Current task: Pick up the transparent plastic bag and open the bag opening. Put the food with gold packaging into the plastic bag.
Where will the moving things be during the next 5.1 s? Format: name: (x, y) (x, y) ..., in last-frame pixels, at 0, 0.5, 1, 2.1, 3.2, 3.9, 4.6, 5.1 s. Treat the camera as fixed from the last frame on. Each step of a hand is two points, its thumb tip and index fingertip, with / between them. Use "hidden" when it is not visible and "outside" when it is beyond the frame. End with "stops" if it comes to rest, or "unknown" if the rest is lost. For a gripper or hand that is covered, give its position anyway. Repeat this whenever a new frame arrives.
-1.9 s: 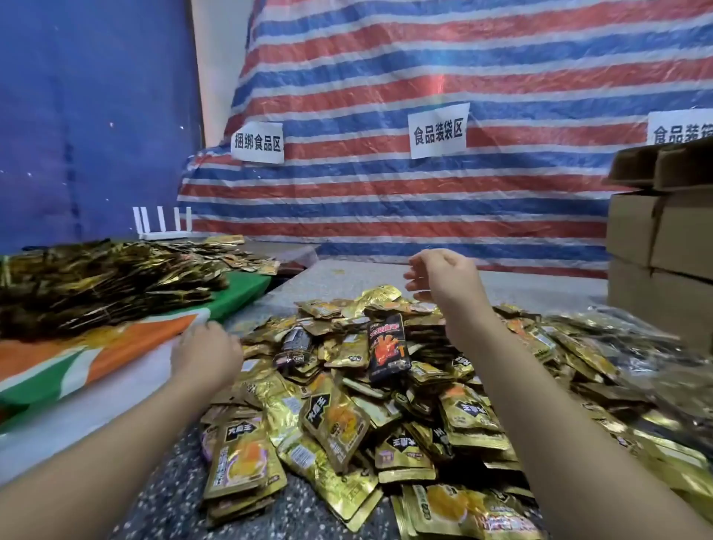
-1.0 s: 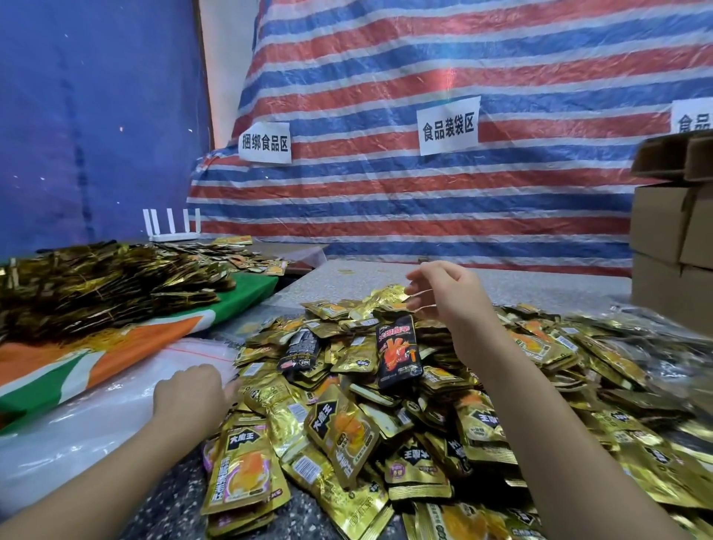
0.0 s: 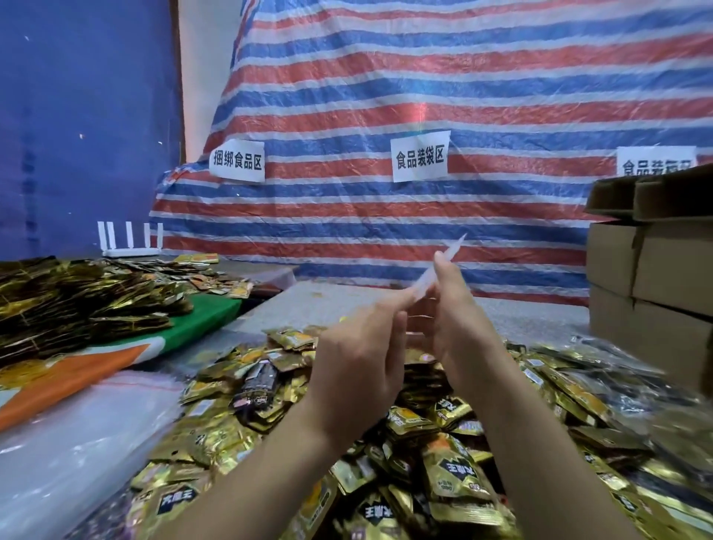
transparent zip bag: (423, 284) (451, 273) (430, 308) (424, 316) (421, 313) (454, 323) (398, 288) (400, 338)
left hand: (402, 310)/(413, 291) (434, 276)/(431, 299) (434, 290)/(428, 309) (423, 303)/(429, 320) (389, 278)/(387, 284) (440, 322)/(421, 325) (349, 215)/(339, 269) (367, 252)/(351, 294)
right hand: (431, 254)/(392, 300) (442, 276)/(419, 295) (438, 286)/(425, 294) (420, 294)/(415, 308) (456, 297)/(459, 316) (470, 303)/(467, 322) (490, 299)/(485, 322) (452, 393)/(444, 356)

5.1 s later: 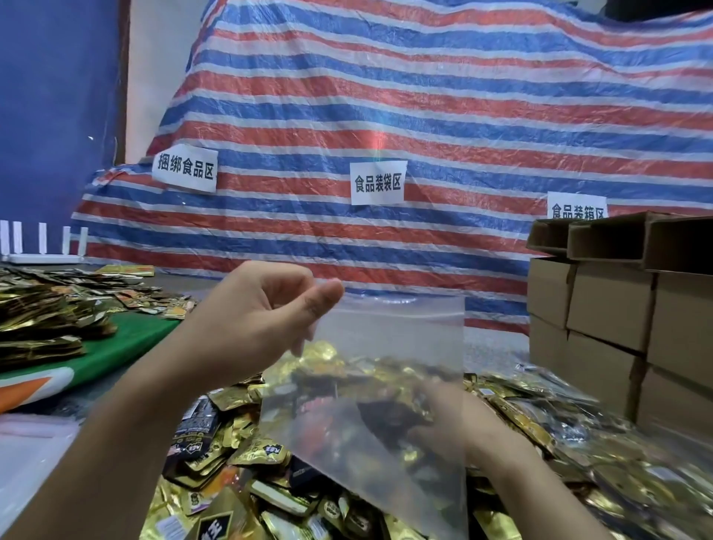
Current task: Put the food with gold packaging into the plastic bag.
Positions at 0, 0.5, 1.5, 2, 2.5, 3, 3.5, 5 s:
transparent zip bag: (379, 395) (371, 416) (375, 428) (390, 437) (424, 424) (396, 408) (358, 405) (364, 474)
bundle of gold snack packets: (418, 445) (456, 325) (394, 325) (404, 360) (432, 355) (403, 486) (343, 535) outside
left hand: (338, 286)/(315, 331) (357, 294)/(319, 348) (340, 304)/(338, 338) (378, 303)/(357, 358) (382, 354)/(395, 331) (370, 297)/(371, 304) (344, 276)/(336, 289) (292, 373)/(290, 411)
right hand: (412, 432)/(404, 390) (456, 335)/(449, 340) (408, 345)/(381, 313) (401, 374)/(404, 367) (418, 352)/(411, 337) (390, 304)/(413, 338) (380, 294)/(394, 307) (304, 408)/(341, 401)

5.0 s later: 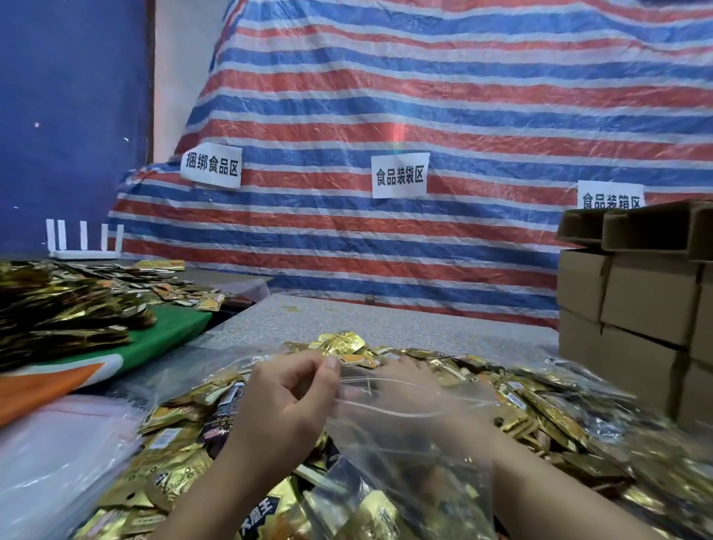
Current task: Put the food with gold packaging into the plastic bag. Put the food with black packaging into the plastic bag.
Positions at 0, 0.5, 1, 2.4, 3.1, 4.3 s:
transparent zip bag: (407, 457) (409, 455) (413, 468) (441, 510) (451, 417) (465, 454)
bundle of gold snack packets: (379, 521) (381, 518) (382, 535) hidden outside outside
black snack packet with red print: hidden (340, 357) (453, 277) (439, 465) (486, 481) (480, 528)
left hand: (336, 359)/(333, 396) (337, 361)/(340, 395) (351, 378)/(364, 390) (364, 384)/(399, 386) (394, 241)/(408, 242) (425, 296)/(439, 327)
right hand: (338, 395)/(373, 390) (325, 383)/(343, 364) (453, 261)/(441, 252) (427, 450)/(439, 452) (477, 294)/(498, 305) (426, 308)/(437, 331)

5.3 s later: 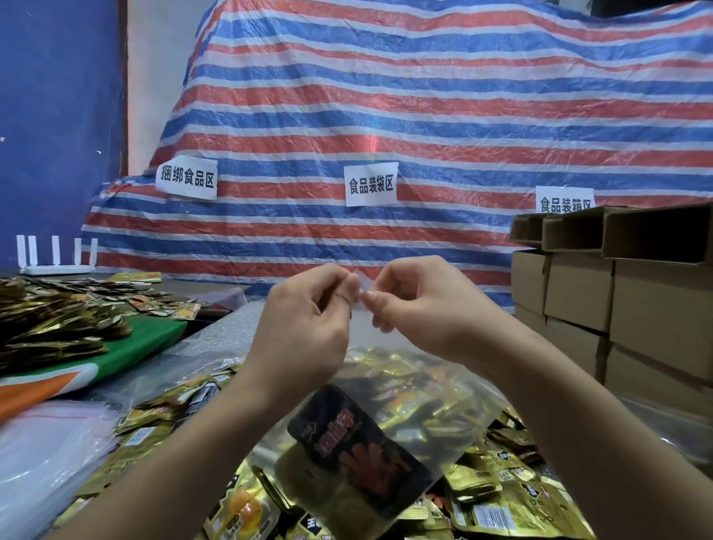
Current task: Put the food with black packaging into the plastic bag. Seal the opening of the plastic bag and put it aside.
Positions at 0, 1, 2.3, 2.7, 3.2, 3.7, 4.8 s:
transparent zip bag: (373, 406) (342, 376) (331, 373) (326, 380) (314, 372) (383, 361) (571, 330)
bundle of gold snack packets: (329, 492) (290, 462) (304, 473) (297, 479) (289, 483) (333, 446) (578, 382)
black snack packet with red print: (359, 451) (315, 417) (336, 417) (331, 423) (319, 420) (366, 398) (573, 345)
left hand: (355, 277)/(362, 305) (308, 246)/(315, 274) (330, 239)/(333, 273) (333, 250)/(334, 283) (309, 242)/(314, 271) (374, 241)/(381, 261) (457, 273)/(452, 279)
right hand: (354, 289)/(367, 310) (404, 337)/(413, 351) (364, 275)/(366, 287) (354, 284)/(358, 298) (375, 298)/(397, 318) (435, 298)/(459, 339) (546, 251)/(558, 284)

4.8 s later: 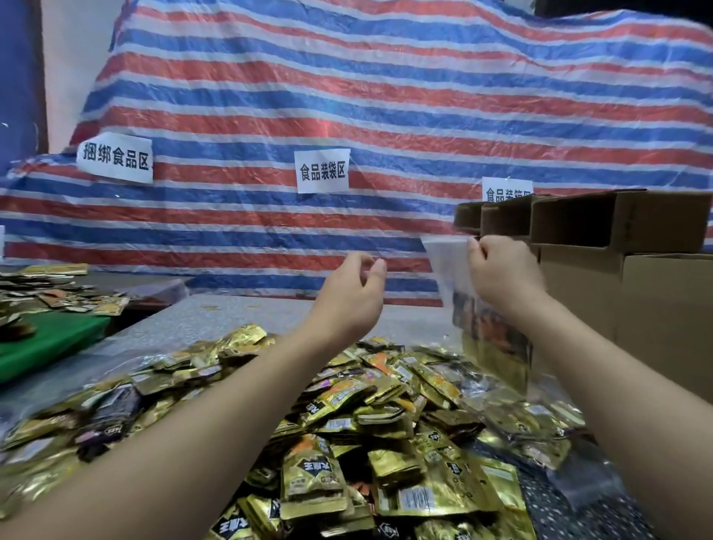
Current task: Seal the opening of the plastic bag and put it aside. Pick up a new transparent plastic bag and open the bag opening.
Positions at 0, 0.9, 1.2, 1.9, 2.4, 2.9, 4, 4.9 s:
transparent zip bag: (485, 312) (452, 407) (453, 405) (442, 398) (448, 407) stops
black snack packet with red print: (492, 326) hidden hidden hidden hidden hidden (440, 412) (440, 412)
transparent zip bag: (84, 379) (84, 379) (84, 379) (67, 373) (174, 280) (224, 300) (244, 383) (246, 386)
left hand: (382, 257)/(380, 264) (166, 354)/(164, 352) (167, 361)/(151, 347) (137, 358)/(138, 372) (159, 239)/(177, 255) (194, 259)/(216, 258) (318, 405)/(302, 412) (294, 426)/(303, 417)
right hand: (471, 235)/(480, 268) (422, 400)/(431, 424) (429, 399)/(433, 424) (405, 370)/(410, 393) (340, 318)/(337, 326) (296, 326)/(302, 333) (303, 396)/(290, 416) (297, 406)/(295, 428)

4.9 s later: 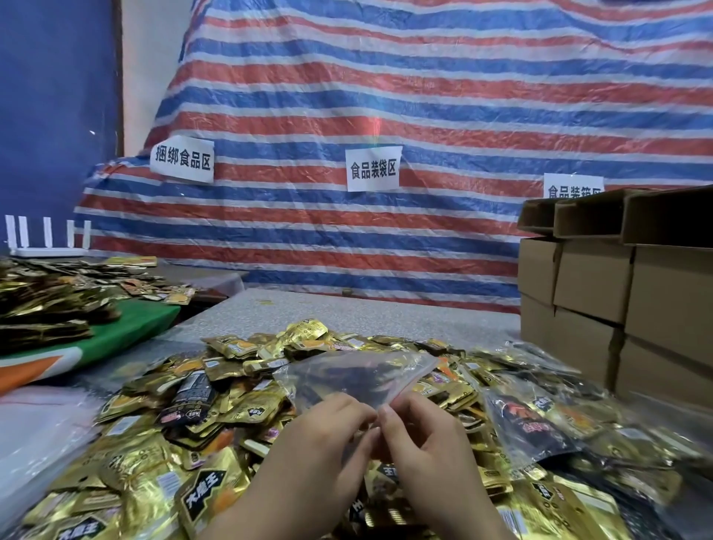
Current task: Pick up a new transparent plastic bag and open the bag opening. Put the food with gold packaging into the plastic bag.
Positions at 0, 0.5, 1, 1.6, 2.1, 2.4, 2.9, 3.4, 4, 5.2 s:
transparent zip bag: (354, 384) (346, 391) (346, 397) (370, 394) (384, 401) (402, 358) (389, 353) (328, 434) (315, 422) (349, 437)
bundle of gold snack packets: hidden hidden hidden hidden hidden hidden hidden hidden (342, 356) (429, 293)
left hand: (382, 429)/(388, 420) (377, 436)/(375, 436) (372, 418)/(374, 439) (337, 357)/(337, 386) (356, 379)/(359, 371) (342, 341)/(364, 353) (340, 292)/(330, 303) (300, 343)/(288, 360) (299, 386)/(284, 399) (318, 375)/(321, 388)
right hand: (379, 407)/(379, 430) (371, 415)/(373, 444) (377, 410)/(369, 436) (397, 409)/(413, 420) (416, 345)/(406, 351) (441, 312)/(432, 337) (444, 302)/(433, 321) (395, 355)/(390, 371) (352, 371)/(341, 339) (456, 260)/(434, 262)

